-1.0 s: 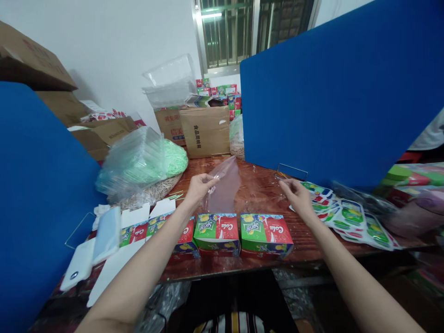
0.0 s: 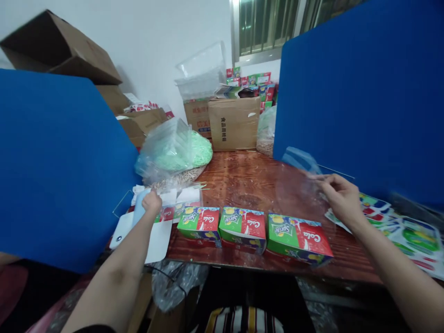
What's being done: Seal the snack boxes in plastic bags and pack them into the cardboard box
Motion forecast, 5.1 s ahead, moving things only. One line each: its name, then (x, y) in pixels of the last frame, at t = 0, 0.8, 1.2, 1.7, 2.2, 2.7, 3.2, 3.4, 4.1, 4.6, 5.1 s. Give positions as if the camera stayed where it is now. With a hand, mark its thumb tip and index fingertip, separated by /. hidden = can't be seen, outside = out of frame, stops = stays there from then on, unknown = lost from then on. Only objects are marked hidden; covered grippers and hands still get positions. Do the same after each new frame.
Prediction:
clear plastic bag: (300, 180) (292, 201) (301, 193) (314, 288) outside outside outside outside (282, 328) (303, 278) (343, 281)
clear plastic bag: (177, 196) (183, 206) stops
green and red Sprite/Cola snack box: (298, 239) (298, 239) (298, 239) (298, 239) (298, 239) (298, 239) (298, 239) (298, 239) (298, 239) (298, 239) (318, 238)
left hand: (161, 195)/(158, 193) (296, 191)/(287, 189) (307, 179)/(299, 189) (358, 248)/(343, 262) outside outside (309, 302)/(299, 301) (298, 299)/(292, 295) (276, 298)/(275, 303) (281, 244)/(279, 248) (305, 248)/(302, 252)
right hand: (317, 182)/(324, 190) (325, 200)/(340, 206) (336, 199)/(358, 202) (351, 290)/(371, 307) outside/(356, 327) outside/(365, 325) outside/(328, 310) (326, 307)/(325, 315) (324, 317)/(319, 316) (333, 256)/(327, 254) (350, 241)/(345, 244)

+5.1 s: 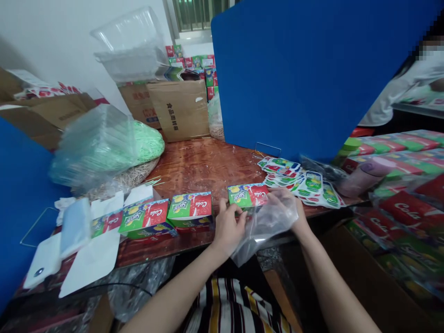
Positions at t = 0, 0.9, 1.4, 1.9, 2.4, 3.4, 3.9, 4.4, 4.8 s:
clear plastic bag: (265, 227) (251, 189) (251, 185) (248, 188) (251, 190) (252, 195) (253, 197) (252, 196) (256, 218)
green and red Sprite/Cola snack box: (250, 201) (255, 199) (254, 196) (253, 198) (255, 200) (255, 201) (254, 200) (253, 195) (256, 215)
left hand: (241, 211)/(239, 216) (239, 190)/(232, 188) (235, 181)/(229, 181) (230, 182)/(226, 183) (231, 195)/(228, 195) (245, 218)/(225, 198) (252, 215)/(234, 194) (252, 206)/(236, 191) (236, 206)/(236, 206)
right hand: (269, 196)/(268, 200) (260, 181)/(261, 181) unknown

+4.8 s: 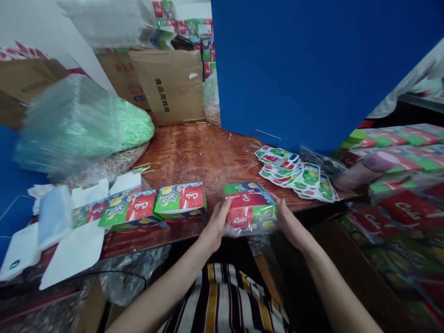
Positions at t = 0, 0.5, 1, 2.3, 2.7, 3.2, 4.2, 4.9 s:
clear plastic bag: (250, 213) (248, 218) (248, 216) (255, 217) (257, 220) (256, 222) (257, 224) (259, 224)
left hand: (229, 200)/(230, 199) (234, 243)/(227, 230) (236, 234)/(225, 235) (227, 227)/(227, 236) (228, 237)/(226, 240) (234, 246)/(235, 255) (230, 263)/(225, 263) (236, 268)/(231, 266)
right hand: (282, 199)/(266, 191) (268, 238)/(272, 225) (264, 233)/(271, 220) (278, 233)/(276, 232) (284, 243)/(296, 239) (298, 249)/(297, 260) (245, 269)/(247, 274) (259, 264)/(260, 258)

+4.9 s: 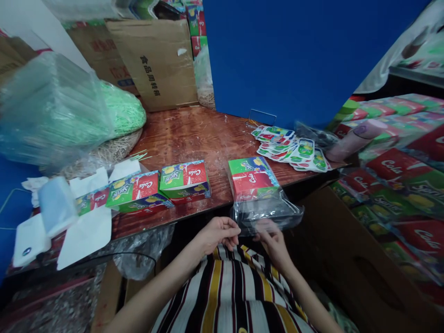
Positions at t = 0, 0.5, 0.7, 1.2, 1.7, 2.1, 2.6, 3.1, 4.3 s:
clear plastic bag: (260, 194) (260, 194) (261, 194) (260, 192) (256, 191) (255, 188) (255, 188) (245, 171) (259, 192)
green and red Sprite/Cola snack box: (253, 179) (253, 179) (253, 179) (253, 179) (253, 179) (253, 179) (254, 178) (246, 168) (260, 191)
left hand: (242, 231)/(237, 231) (243, 233)/(237, 233) (241, 232)/(237, 236) (240, 225)/(236, 227) (238, 217)/(232, 222) (244, 218)/(240, 222) (248, 216)/(241, 220) (228, 178)/(223, 186) (247, 210)/(241, 191)
right hand: (261, 228)/(262, 224) (241, 236)/(244, 233) (241, 234)/(241, 228) (238, 234)/(241, 234) (288, 236)/(292, 240) (287, 209)/(279, 211) (278, 203)/(276, 204) (276, 174)/(276, 179) (283, 180)/(277, 177)

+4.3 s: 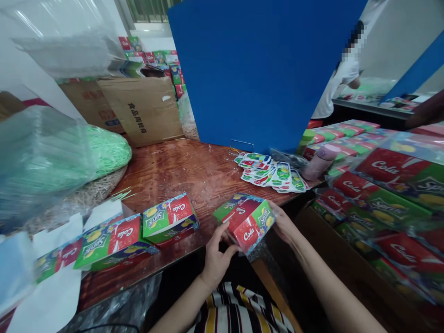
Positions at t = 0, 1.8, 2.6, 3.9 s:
clear plastic bag: (246, 223) (218, 186) stops
clear plastic bag: hidden (41, 242) (187, 294) (190, 321)
green and red Sprite/Cola snack box: (246, 222) (225, 183) stops
left hand: (236, 245)/(228, 225) (32, 250)/(37, 252) (148, 306)/(152, 296) (160, 294)/(163, 236)

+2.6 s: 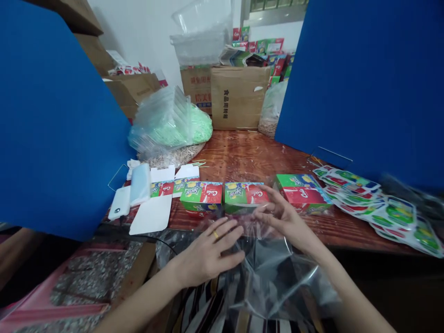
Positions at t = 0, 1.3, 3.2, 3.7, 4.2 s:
clear plastic bag: (277, 273) (295, 299) (270, 188) (267, 195) (265, 193)
green and red Sprite/Cola snack box: (246, 197) (246, 197) (270, 206) (268, 207) (271, 209)
left hand: (233, 258)/(242, 253) (263, 258)/(269, 212) (247, 191)/(244, 192) (247, 189)/(247, 188) (244, 192)/(238, 203)
right hand: (259, 217)/(258, 188) (276, 254)/(269, 248) (280, 188)/(279, 191) (282, 189)/(286, 193) (296, 202)/(294, 205)

